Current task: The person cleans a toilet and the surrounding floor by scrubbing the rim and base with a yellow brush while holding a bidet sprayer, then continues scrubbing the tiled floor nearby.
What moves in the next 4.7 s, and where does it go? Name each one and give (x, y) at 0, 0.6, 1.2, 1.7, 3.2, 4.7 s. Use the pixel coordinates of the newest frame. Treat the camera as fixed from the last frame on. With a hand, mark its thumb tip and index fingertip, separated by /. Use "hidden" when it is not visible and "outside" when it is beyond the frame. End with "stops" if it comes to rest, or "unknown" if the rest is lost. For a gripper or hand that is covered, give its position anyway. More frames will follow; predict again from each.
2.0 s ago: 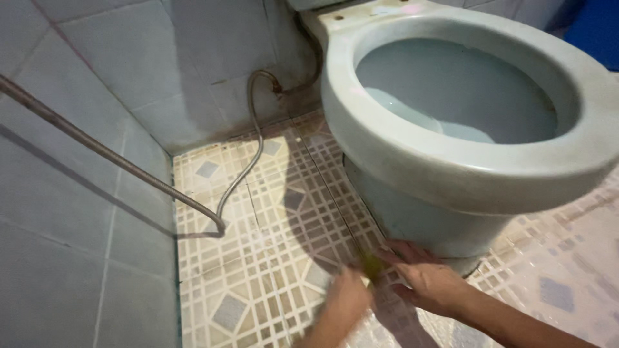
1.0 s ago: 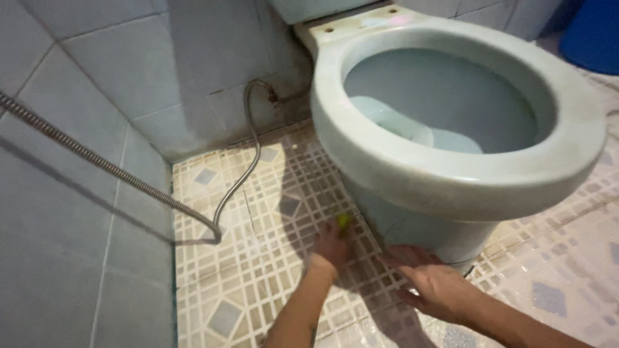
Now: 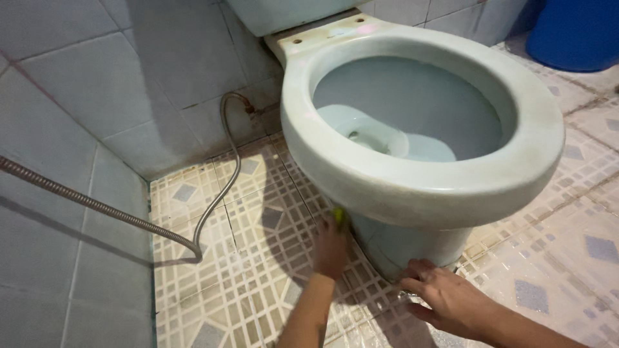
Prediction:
yellow scrub brush: (339, 218) (339, 218) (380, 290) (316, 239) (253, 19) hidden
left hand: (350, 243)/(344, 215) (349, 239)/(345, 214) (377, 333)/(376, 325) (329, 258)/(323, 240) outside unknown
right hand: (410, 310)/(399, 290) (405, 316)/(394, 297) (408, 320)/(390, 296) (399, 310)/(384, 297) (255, 31)/outside unknown

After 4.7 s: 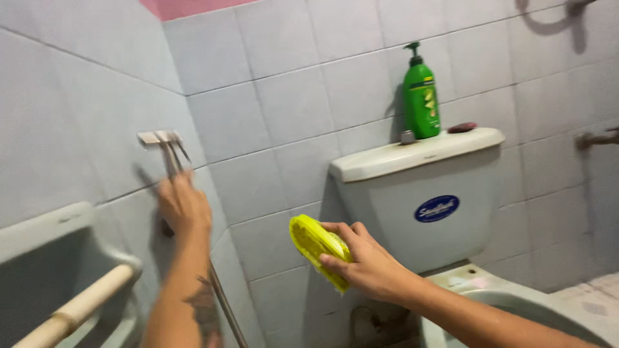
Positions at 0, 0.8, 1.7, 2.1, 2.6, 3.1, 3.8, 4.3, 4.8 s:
yellow scrub brush: (320, 250) outside outside (432, 340) outside outside outside outside outside
metal bidet sprayer with hose: (172, 162) outside outside outside outside outside outside outside outside
left hand: (191, 181)/(192, 173) outside outside outside outside outside outside outside outside
right hand: (325, 258)/(326, 226) outside outside outside/(444, 330) outside outside outside outside outside

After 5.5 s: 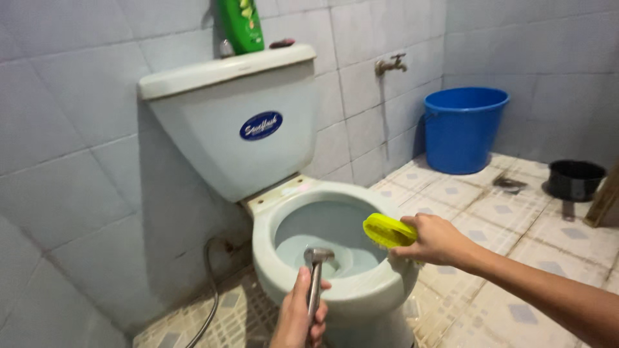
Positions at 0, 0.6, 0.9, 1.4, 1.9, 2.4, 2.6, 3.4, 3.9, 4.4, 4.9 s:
yellow scrub brush: (392, 232) (372, 258) (373, 249) (382, 217) (383, 211) (393, 206) (407, 221) (311, 184) (301, 177) (271, 203) (298, 184)
metal bidet sprayer with hose: (315, 280) (318, 269) (319, 268) (320, 268) (322, 267) (334, 243) (341, 209) (267, 249) (246, 229) (256, 192) (230, 225)
right hand: (398, 251)/(404, 223) (380, 280)/(385, 249) (379, 275)/(389, 247) (385, 238)/(395, 222) (384, 226)/(394, 204) (395, 222)/(406, 200) (409, 237)/(421, 210) (305, 198)/(319, 185) (298, 189)/(309, 177) (267, 215)/(279, 197) (294, 196)/(307, 184)

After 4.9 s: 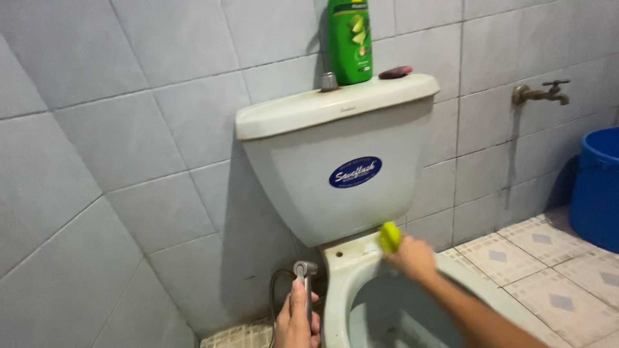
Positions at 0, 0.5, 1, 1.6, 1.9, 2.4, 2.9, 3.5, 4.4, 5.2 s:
yellow scrub brush: (390, 238) (341, 262) (352, 271) (340, 259) outside (326, 283) (339, 311) (317, 309) (314, 307) (339, 320)
metal bidet sprayer with hose: (307, 292) (300, 320) (304, 321) (297, 331) (301, 331) (306, 332) (303, 338) outside outside outside
left hand: (296, 285)/(316, 303) (287, 311)/(310, 329) (291, 313)/(314, 330) (283, 322)/(309, 338) (285, 322)/(312, 337) (290, 324)/(317, 339) (286, 331)/(314, 346) outside outside outside
right hand: (383, 254)/(401, 240) (343, 283)/(353, 258) (350, 296)/(364, 272) (338, 281)/(350, 258) outside/(339, 335) (329, 307)/(340, 275) (342, 339)/(346, 299) (316, 338)/(321, 282) (313, 330)/(328, 294) outside/(354, 306)

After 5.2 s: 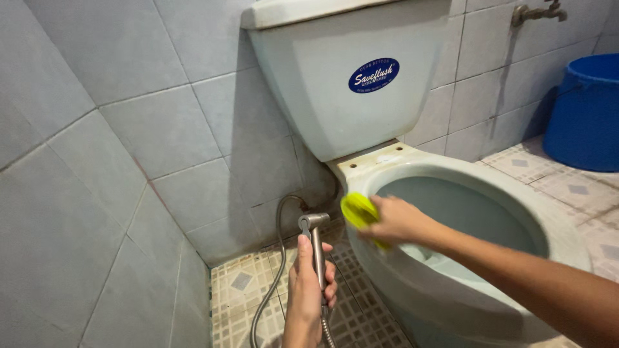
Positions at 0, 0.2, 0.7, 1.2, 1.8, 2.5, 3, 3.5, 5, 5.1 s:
yellow scrub brush: (362, 215) (342, 195) (448, 282) (348, 198) (412, 257) (348, 200) (504, 264) (432, 271) (477, 177) (463, 177)
metal bidet sprayer with hose: (316, 248) (314, 250) (323, 251) (308, 257) (313, 257) (313, 258) (333, 260) (346, 269) (418, 247) (416, 241)
left hand: (300, 241)/(330, 252) (298, 239)/(328, 250) (306, 239)/(336, 254) (291, 243)/(320, 255) (295, 243)/(325, 258) (295, 243)/(326, 260) (317, 243)/(347, 263) (328, 252)/(360, 271) (405, 231)/(427, 257) (403, 227)/(426, 252)
right hand: (360, 237)/(374, 204) (339, 212)/(354, 188) (442, 306)/(441, 245) (344, 219)/(357, 194) (416, 285)/(416, 229) (347, 218)/(357, 191) (502, 294)/(503, 238) (449, 304)/(434, 243) (498, 198)/(482, 170) (483, 190)/(468, 169)

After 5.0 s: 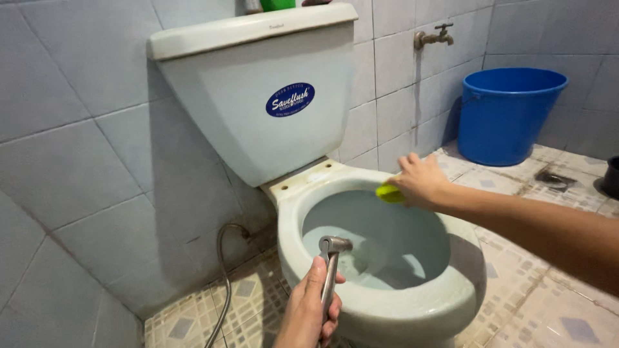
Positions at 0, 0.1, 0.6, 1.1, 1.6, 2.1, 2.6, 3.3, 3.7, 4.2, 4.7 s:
yellow scrub brush: (391, 192) (379, 193) (425, 206) (415, 203) (330, 170) (312, 177) (314, 294) (293, 272) (291, 274) (354, 288) (309, 301)
metal bidet sprayer with hose: (331, 274) (328, 268) (333, 267) (314, 263) (283, 261) (255, 272) (236, 285) (237, 292) (231, 291) (240, 299) (244, 299)
left hand: (315, 260)/(342, 282) (313, 256)/(341, 277) (316, 252)/(346, 273) (293, 254)/(321, 269) (262, 253)/(293, 270) (238, 261)/(269, 277) (217, 271)/(253, 287) (217, 278)/(253, 293) (210, 280)/(247, 293) (218, 283)/(257, 301) (224, 285)/(261, 301)
right hand: (410, 210)/(394, 185) (397, 203)/(383, 186) (434, 230)/(428, 200) (408, 216)/(420, 188) (326, 182)/(341, 166) (305, 189)/(318, 171) (321, 319)/(313, 273) (296, 301)/(297, 251) (288, 299)/(297, 253) (356, 316)/(353, 257) (329, 335)/(319, 276)

